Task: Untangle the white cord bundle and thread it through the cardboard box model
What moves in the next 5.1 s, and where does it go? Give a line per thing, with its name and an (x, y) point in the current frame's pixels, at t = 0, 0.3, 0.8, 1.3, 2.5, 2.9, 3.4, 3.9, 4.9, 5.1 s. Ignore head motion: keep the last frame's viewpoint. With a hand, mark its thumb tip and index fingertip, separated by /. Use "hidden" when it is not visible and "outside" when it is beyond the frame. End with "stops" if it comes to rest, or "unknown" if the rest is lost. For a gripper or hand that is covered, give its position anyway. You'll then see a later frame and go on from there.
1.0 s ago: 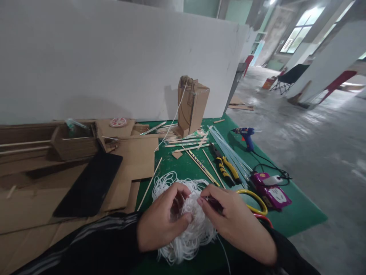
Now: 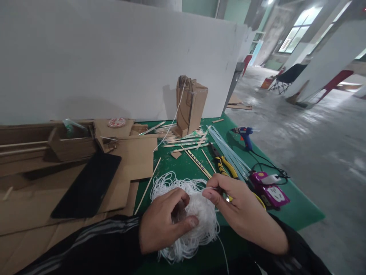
tangled white cord bundle: (188, 217) (185, 222) (185, 220) (184, 220) (185, 221) (185, 221) (183, 222) (184, 223) (182, 218) (180, 216)
left hand: (198, 218)/(186, 211) (191, 203)/(187, 207) (185, 197)/(179, 209) (184, 197)/(178, 208) (184, 198)/(178, 209) (185, 199)/(179, 210) (179, 203)/(181, 204) (185, 213)/(190, 212) (170, 201)/(167, 210) (166, 194)/(155, 202)
right hand: (205, 190)/(210, 200) (191, 190)/(196, 203) (220, 173)/(217, 186) (272, 171)/(268, 192) (217, 186)/(223, 199) (224, 192)/(223, 209) (195, 205)/(193, 205) (197, 200)/(198, 204) (203, 197)/(202, 199) (203, 197)/(202, 199)

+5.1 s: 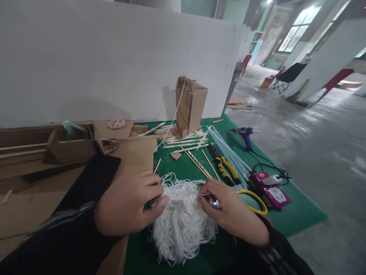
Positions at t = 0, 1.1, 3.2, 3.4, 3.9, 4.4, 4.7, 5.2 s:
tangled white cord bundle: (180, 218) (177, 216) (173, 217) (174, 218) (176, 219) (173, 217) (173, 217) (176, 220)
left hand: (166, 196)/(154, 204) (170, 176)/(173, 178) (69, 124)/(65, 121) (169, 192)/(175, 175) (178, 193)/(174, 201) (130, 141)/(127, 149) (96, 129)/(86, 137) (175, 198)/(179, 181)
right hand: (203, 199)/(202, 201) (230, 175)/(231, 179) (192, 207)/(191, 212) (188, 209)/(189, 213) stops

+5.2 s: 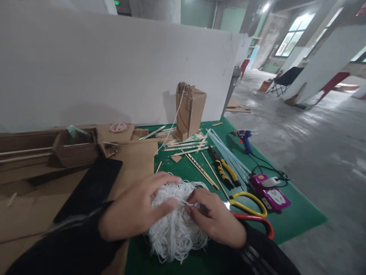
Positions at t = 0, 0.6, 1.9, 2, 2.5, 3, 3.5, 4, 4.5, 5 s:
left hand: (176, 199)/(180, 183) (155, 163)/(156, 168) (178, 198)/(172, 209) (178, 196)/(171, 210) (158, 173)/(149, 183) (159, 170)/(153, 179) (162, 171)/(157, 179) (187, 220)/(188, 217) (173, 222)/(174, 224) (152, 219)/(149, 218)
right hand: (188, 209)/(188, 212) (188, 209)/(188, 213) (191, 204)/(189, 211) (191, 203)/(189, 211) (192, 204)/(189, 212) (190, 225)/(184, 199) (197, 210)/(180, 211) (206, 218)/(184, 199) (202, 217)/(183, 203) (201, 214)/(193, 210)

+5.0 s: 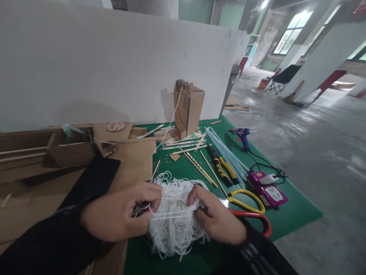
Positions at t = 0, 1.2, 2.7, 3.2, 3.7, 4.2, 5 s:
left hand: (150, 218)/(147, 218) (159, 198)/(154, 203) (178, 211)/(182, 206) (175, 207)/(179, 205) (204, 244)/(212, 221) (186, 206)/(190, 223) (192, 224)/(189, 192)
right hand: (199, 212)/(191, 208) (185, 216)/(178, 218) (281, 221)/(282, 203) unknown

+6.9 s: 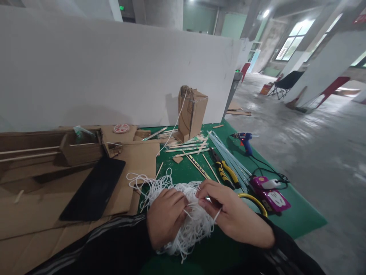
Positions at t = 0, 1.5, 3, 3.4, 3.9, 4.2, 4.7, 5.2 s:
tangled white cord bundle: (184, 217) (185, 217) (186, 219) (182, 220) (179, 215) (190, 208) (190, 208) (192, 212)
left hand: (190, 207)/(188, 212) (188, 207)/(187, 212) (195, 227)/(195, 199) (146, 201)/(161, 191) (140, 184)/(139, 188) (125, 170)/(128, 171) (59, 125)/(73, 138) (112, 157)/(107, 162)
right hand: (203, 202)/(201, 208) (248, 185)/(237, 178) (224, 203)/(227, 214) (240, 203)/(232, 182) (197, 218)/(180, 202) (215, 204)/(196, 196) (214, 204)/(195, 197) (216, 212)/(205, 184)

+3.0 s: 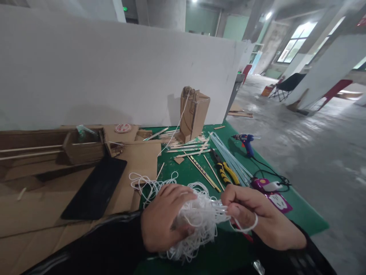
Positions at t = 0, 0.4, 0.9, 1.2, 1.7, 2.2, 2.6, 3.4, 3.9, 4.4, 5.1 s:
tangled white cord bundle: (188, 219) (184, 220) (181, 216) (191, 209) (191, 208) (193, 213) (195, 214) (194, 214) (194, 213) (191, 210) (191, 210)
left hand: (197, 228)/(197, 199) (147, 201)/(162, 192) (142, 184)/(141, 188) (127, 169)/(130, 171) (64, 124)/(76, 137) (114, 157)/(110, 162) (179, 195)/(183, 184) (184, 192)/(187, 192) (185, 187)/(185, 192) (165, 166)/(166, 175) (146, 154)/(141, 159)
right hand: (227, 204)/(229, 215) (242, 205)/(234, 183) (198, 219)/(181, 203) (216, 205)/(197, 197) (215, 205)/(197, 198) (217, 213)/(206, 185) (211, 213)/(202, 190) (208, 211)/(201, 203) (207, 210)/(201, 203) (209, 209)/(204, 205) (211, 211)/(206, 205)

